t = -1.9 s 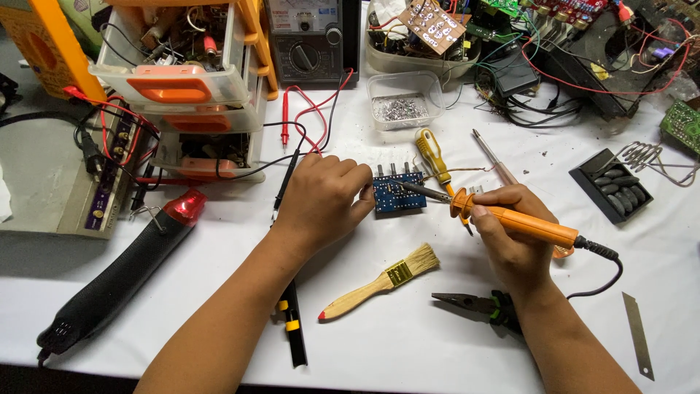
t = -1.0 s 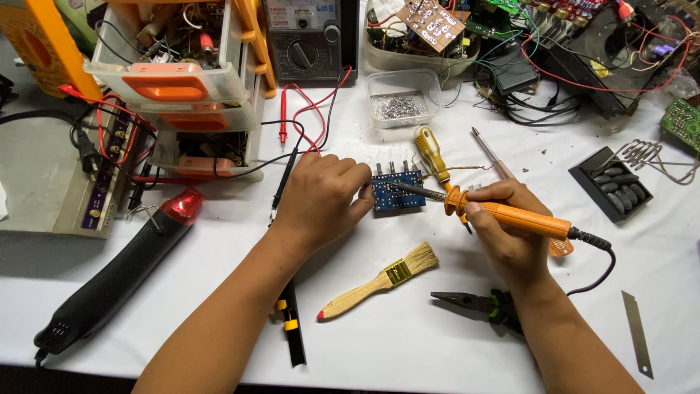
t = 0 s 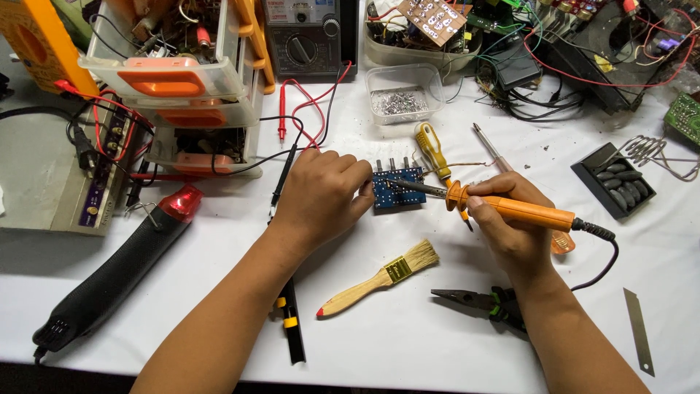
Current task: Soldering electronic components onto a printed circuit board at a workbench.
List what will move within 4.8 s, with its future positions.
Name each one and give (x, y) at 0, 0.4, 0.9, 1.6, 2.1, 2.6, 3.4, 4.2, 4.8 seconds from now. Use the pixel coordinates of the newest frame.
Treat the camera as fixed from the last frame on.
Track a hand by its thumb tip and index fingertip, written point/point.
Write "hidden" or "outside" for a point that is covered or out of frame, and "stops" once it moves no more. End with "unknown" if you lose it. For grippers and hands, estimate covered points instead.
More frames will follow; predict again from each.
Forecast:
orange soldering iron: (505, 208) (505, 208) (506, 208) (501, 232) (487, 235) (483, 237) stops
right hand: (475, 195)/(474, 191) (476, 194)/(474, 190) (476, 194)/(475, 190) (466, 212)/(473, 209) (451, 216)/(457, 211) stops

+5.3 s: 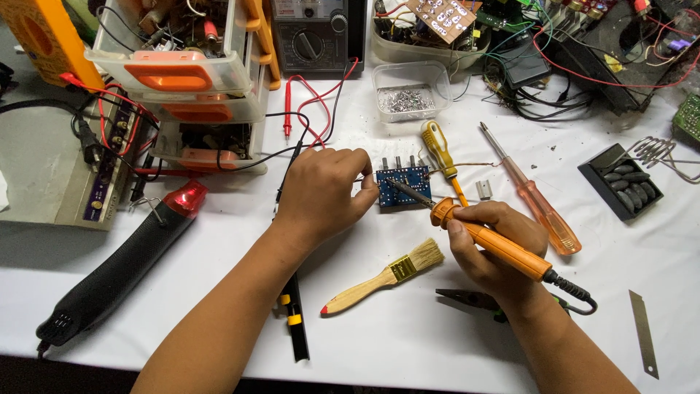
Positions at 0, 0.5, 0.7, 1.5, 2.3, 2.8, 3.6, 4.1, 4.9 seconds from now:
orange soldering iron: (487, 238) (486, 237) (487, 237) (485, 237) (486, 237) (496, 234) (537, 235) (531, 234) (526, 238)
right hand: (454, 218)/(459, 210) (456, 219)/(459, 210) (456, 219)/(459, 210) (455, 219)/(459, 212) (456, 220)/(460, 210) (461, 216)/(466, 211) (505, 208)/(508, 211) (501, 207)/(504, 209) (498, 213)/(499, 213)

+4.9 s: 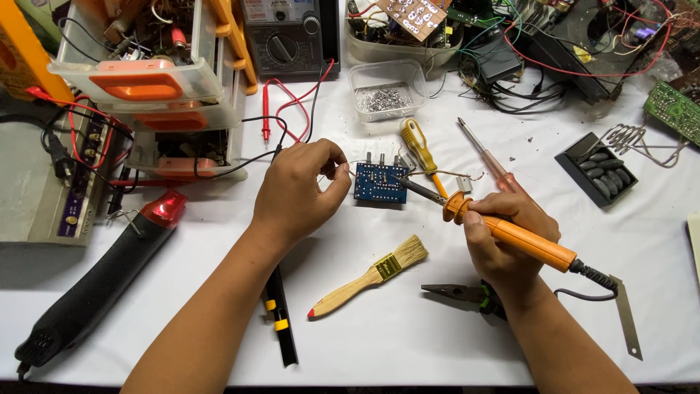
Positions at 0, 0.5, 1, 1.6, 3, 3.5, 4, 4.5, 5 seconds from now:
orange soldering iron: (504, 230) (500, 223) (494, 218) (494, 218) (494, 218) (505, 226) (502, 227) (509, 231) (500, 230)
left hand: (343, 166)/(345, 163) (345, 172)/(349, 169) (345, 172)/(349, 168) (345, 172)/(349, 167) (345, 172)/(349, 168) (344, 172)/(348, 169) (344, 173)/(347, 169) (348, 176)/(352, 172) (352, 189)/(353, 188)
right hand: (476, 207)/(477, 207) (471, 202)/(473, 203) (465, 197)/(467, 197) (465, 198)/(466, 197) (466, 197)/(467, 197) (475, 205)/(477, 206) (470, 205)/(474, 208) (477, 209)/(479, 212) (466, 214)/(470, 215)

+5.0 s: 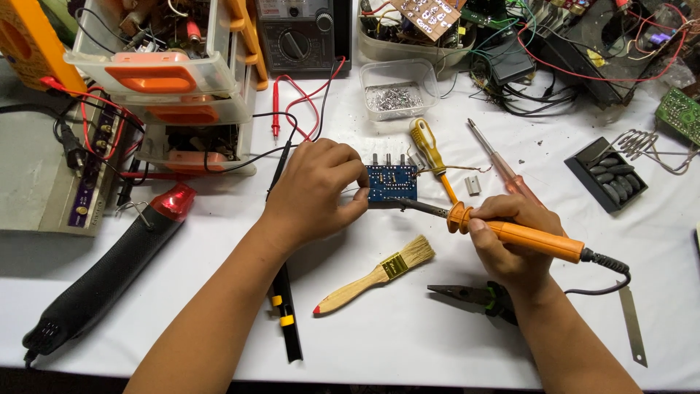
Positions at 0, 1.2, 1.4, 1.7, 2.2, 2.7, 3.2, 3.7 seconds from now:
orange soldering iron: (510, 232) (504, 227) (504, 227) (504, 228) (501, 222) stops
right hand: (476, 215)/(480, 217) (473, 211)/(473, 210) stops

